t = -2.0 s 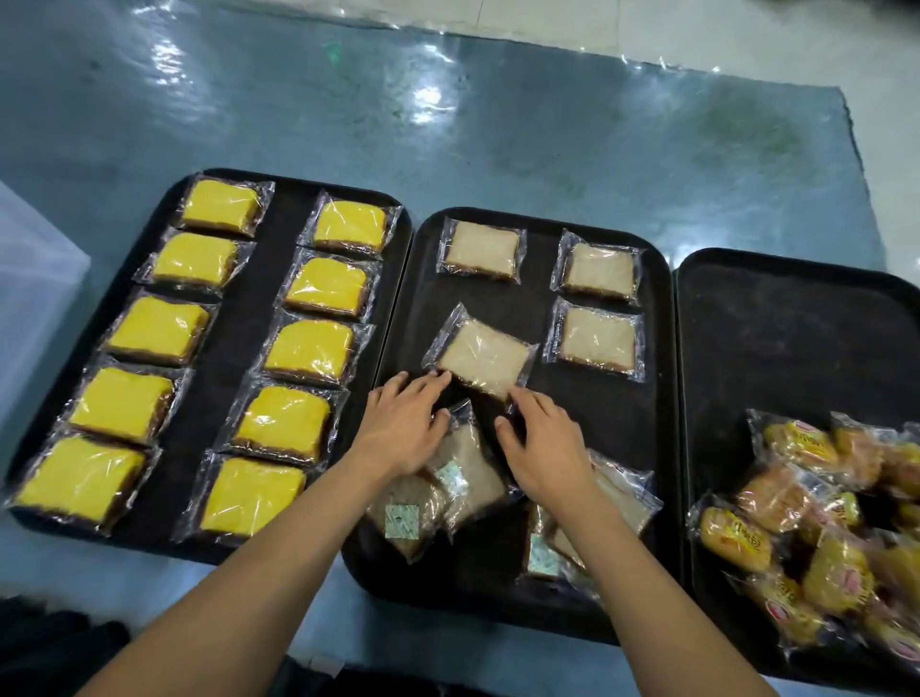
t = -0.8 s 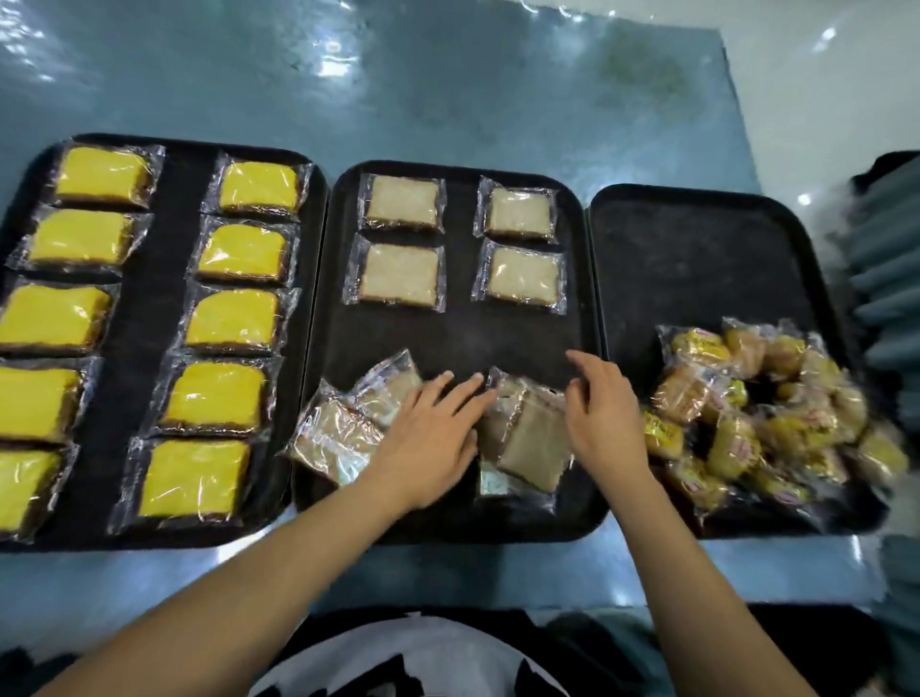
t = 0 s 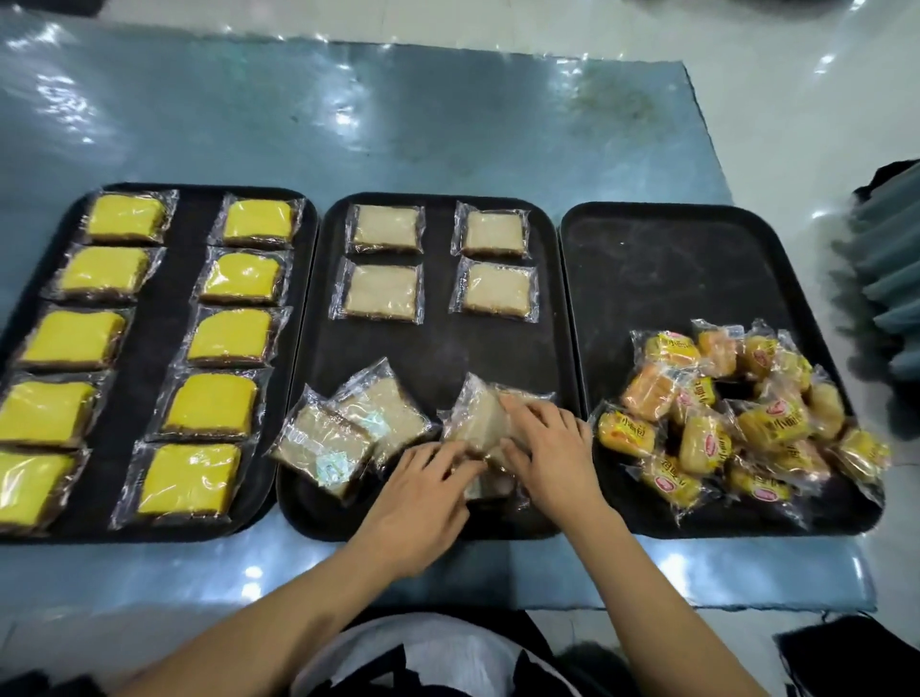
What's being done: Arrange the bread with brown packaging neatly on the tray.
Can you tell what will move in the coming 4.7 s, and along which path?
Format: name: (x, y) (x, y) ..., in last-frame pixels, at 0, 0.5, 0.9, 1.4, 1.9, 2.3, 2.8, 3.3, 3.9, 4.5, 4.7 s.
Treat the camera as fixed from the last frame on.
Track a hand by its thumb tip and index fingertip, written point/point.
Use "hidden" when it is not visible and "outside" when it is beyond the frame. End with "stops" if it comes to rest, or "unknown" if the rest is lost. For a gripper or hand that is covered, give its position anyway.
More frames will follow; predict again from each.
wrapped brown bread slice: (484, 421) (496, 421) (508, 400) (506, 360) (503, 347) stops
wrapped brown bread slice: (381, 411) (381, 411) (381, 411) (381, 411) (381, 411) (370, 417) (354, 415) (387, 431) (371, 354) stops
wrapped brown bread slice: hidden hidden hidden hidden hidden hidden hidden (314, 412) (314, 412) (327, 426) (308, 433)
wrapped brown bread slice: (322, 444) (322, 444) (322, 444) (322, 444) (322, 444) (306, 456) (281, 473) (222, 478) stops
left hand: (459, 502)/(479, 470) (479, 482)/(478, 441) (477, 411)/(484, 376) (494, 405)/(483, 368) (425, 445)/(416, 396) (354, 516)/(334, 449) (329, 500)/(325, 455) (375, 512)/(387, 479) (343, 381)/(338, 347) (335, 497)/(336, 448) (337, 493)/(326, 445)
right hand: (504, 442)/(508, 395) (544, 443)/(540, 427) (525, 461)/(518, 455) (528, 411)/(527, 376) (499, 410)/(498, 370) (392, 447)/(401, 396) (365, 425)/(362, 368) (436, 412)/(425, 407) (388, 410)/(387, 372) (383, 447)/(400, 433) (390, 455)/(381, 430)

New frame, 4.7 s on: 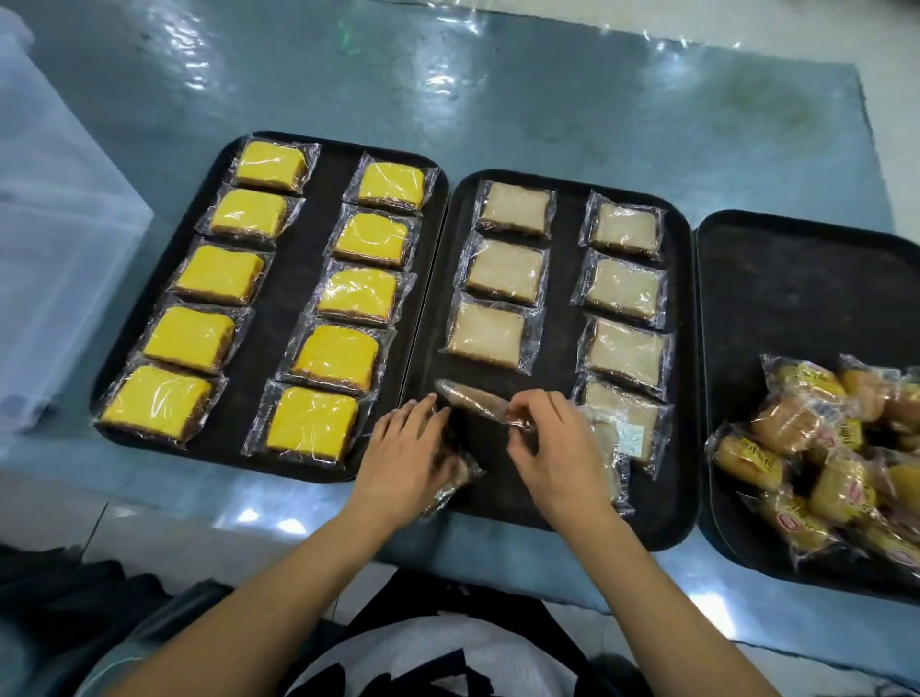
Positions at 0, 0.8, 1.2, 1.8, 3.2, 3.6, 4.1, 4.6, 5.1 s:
wrapped brown bread slice: (482, 404) (449, 451) (434, 449) (469, 396) stops
wrapped brown bread slice: (451, 471) (451, 471) (451, 471) (451, 471) (442, 481) (443, 494) (481, 488) (472, 495) (477, 529)
left hand: (447, 462)/(439, 415) (423, 473)/(421, 434) (398, 454)/(397, 434) (428, 425)/(448, 391) (412, 472)/(419, 429) (389, 545)/(408, 484) (406, 506)/(424, 462) (422, 551)/(438, 515) (468, 532)/(442, 492)
right hand: (513, 437)/(511, 411) (479, 500)/(470, 461) (478, 478)/(461, 436) (496, 464)/(491, 421) (497, 353)/(502, 322) (485, 549)/(465, 496) (499, 461)/(499, 460) (503, 454)/(503, 446) (482, 538)/(493, 568)

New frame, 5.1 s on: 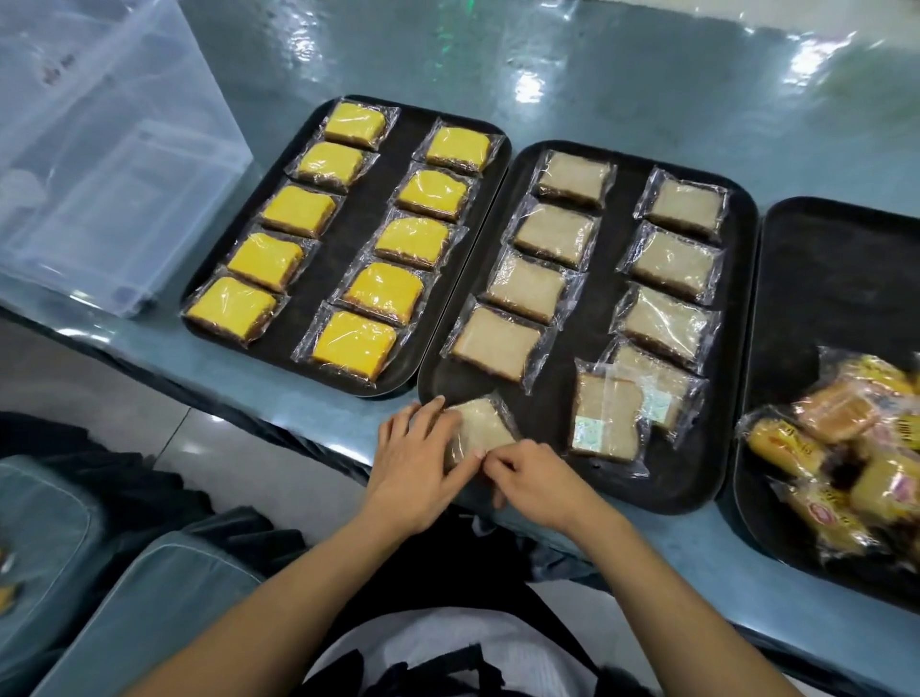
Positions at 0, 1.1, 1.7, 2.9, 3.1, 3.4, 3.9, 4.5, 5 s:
wrapped brown bread slice: (667, 325) (667, 325) (667, 325) (667, 325) (667, 325) (667, 325) (667, 325) (659, 317) (639, 323)
wrapped brown bread slice: (480, 430) (475, 389) (453, 388) stops
wrapped brown bread slice: (658, 387) (658, 387) (658, 387) (629, 384) (626, 355) (636, 405) (644, 390) (654, 384) (655, 411)
wrapped brown bread slice: (608, 417) (600, 414) (512, 383) (490, 369) (489, 369) (481, 376) stops
left hand: (475, 451)/(459, 420) (493, 435)/(504, 411) (478, 419)/(481, 379) (510, 425)/(516, 396) (519, 425)/(522, 393) (576, 440)/(582, 405) (607, 455)/(625, 417) (623, 446)/(644, 411) (632, 396)/(624, 387)
right hand: (487, 460)/(494, 490) (580, 435)/(631, 398) (496, 422)/(518, 386) (613, 404)/(612, 403) (654, 379)/(649, 377) (680, 454)/(678, 455) (656, 426)/(657, 402) (698, 344)/(706, 307) (661, 364)/(658, 354)

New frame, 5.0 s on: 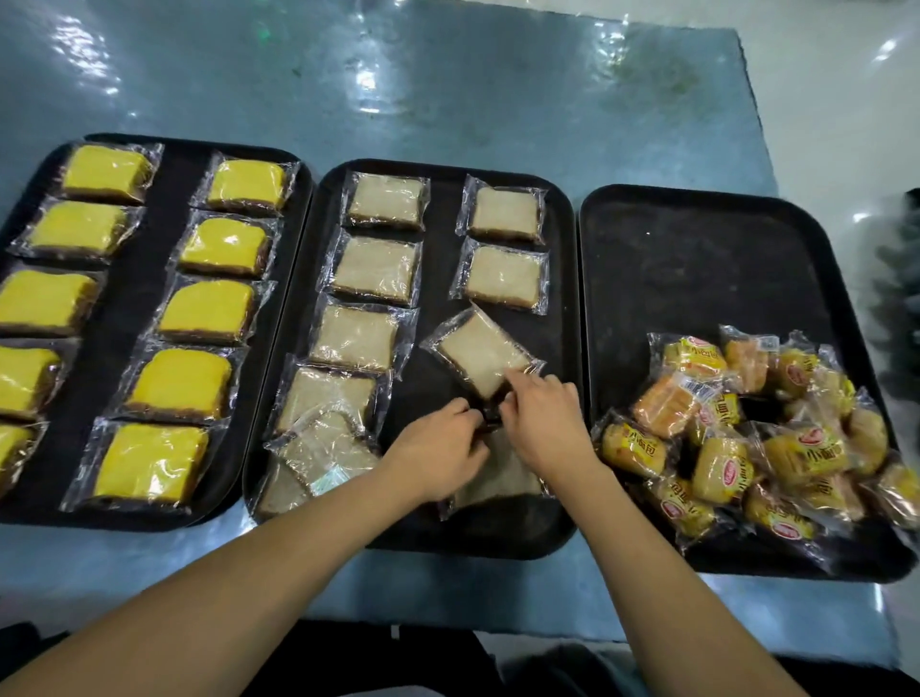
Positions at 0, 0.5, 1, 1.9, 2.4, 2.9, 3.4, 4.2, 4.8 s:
wrapped brown bread slice: (482, 352) (475, 363) (483, 365) (501, 331) stops
wrapped brown bread slice: (286, 489) (286, 489) (286, 489) (286, 489) (286, 489) (286, 489) (286, 489) (286, 489) (316, 481)
wrapped brown bread slice: (497, 477) (497, 477) (497, 477) (492, 485) (503, 398) stops
wrapped brown bread slice: (326, 456) (326, 456) (326, 456) (326, 456) (326, 456) (337, 454) (353, 477) (482, 493) (511, 486)
left hand: (484, 442)/(479, 428) (468, 380)/(457, 340) (449, 403)/(460, 368) (462, 550)/(474, 508) (462, 463)/(484, 412) (348, 535)/(336, 473) (291, 522)/(290, 470) (445, 563)/(449, 497) (362, 554)/(358, 488)
right hand: (507, 397)/(505, 382) (473, 429)/(471, 434) (503, 407)/(499, 376) (506, 533)/(509, 487) (521, 435)/(523, 393) (374, 495)/(381, 470) (384, 514)/(375, 475) (514, 545)/(522, 504) (452, 537)/(460, 475)

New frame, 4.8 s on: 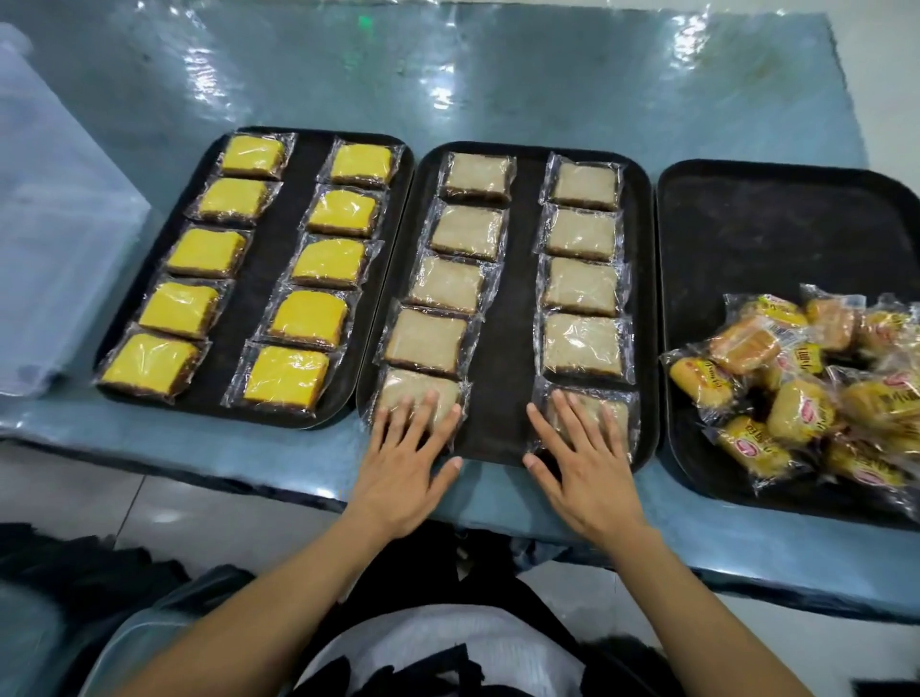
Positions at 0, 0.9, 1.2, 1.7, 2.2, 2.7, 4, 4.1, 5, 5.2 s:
wrapped brown bread slice: (425, 341) (430, 329) (436, 328) (436, 328) (436, 328) (436, 328) (436, 328) (436, 328) (431, 319) (433, 320)
left hand: (456, 457)/(452, 405) (464, 324)/(469, 300) (483, 224)/(487, 198) (487, 206)/(486, 184) (492, 254)/(492, 216) (491, 221)/(494, 193) (459, 315)/(462, 280) (462, 306)/(462, 270) (456, 375)/(460, 333) (445, 372)/(442, 329)
right hand: (533, 452)/(540, 404) (552, 320)/(558, 290) (563, 227)/(571, 206) (572, 212)/(586, 192) (552, 250)/(571, 218) (566, 221)/(576, 194) (551, 321)/(562, 288) (553, 322)/(565, 285) (565, 380)/(577, 342) (564, 380)/(581, 341)

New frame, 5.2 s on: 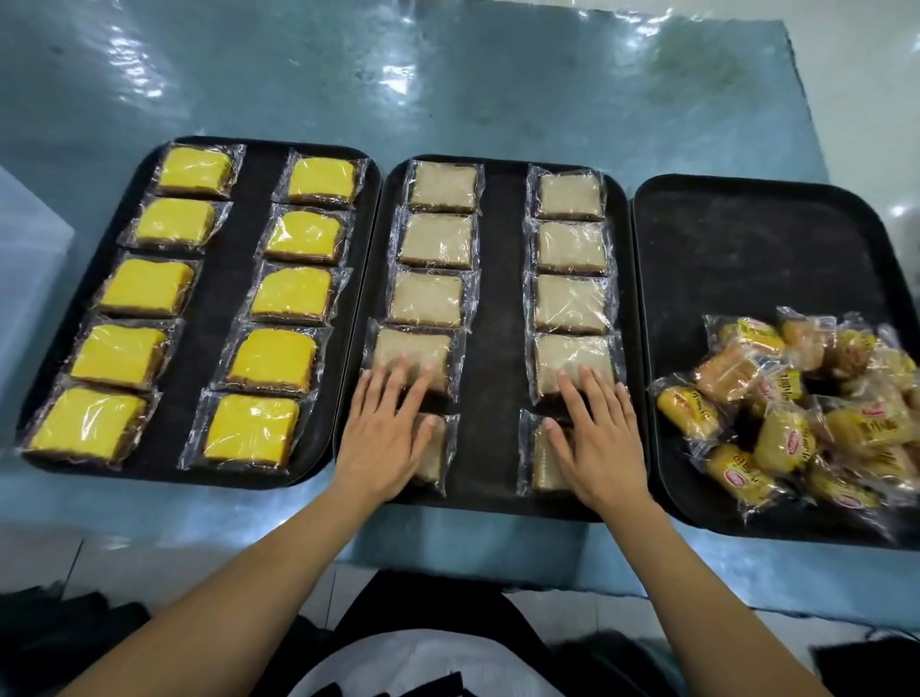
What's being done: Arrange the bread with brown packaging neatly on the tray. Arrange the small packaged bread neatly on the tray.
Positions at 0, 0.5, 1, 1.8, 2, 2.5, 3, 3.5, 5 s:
small yellow packaged bun: (750, 336) (750, 336) (750, 336) (750, 336) (750, 336) (750, 336) (768, 339) (720, 325) (868, 204)
left hand: (428, 415)/(422, 368) (430, 424)/(421, 377) (437, 424)/(423, 377) (439, 425)/(432, 385) (445, 419)/(434, 383) (673, 444)/(671, 410) (799, 357)/(777, 326) (781, 348)/(738, 329) (828, 323)/(818, 305)
right hand: (552, 417)/(568, 374) (547, 423)/(566, 373) (539, 421)/(558, 375) (535, 416)/(556, 375) (552, 406)/(568, 368) (763, 424)/(755, 393) (823, 333)/(801, 326) (753, 333)/(733, 303) (854, 295)/(842, 287)

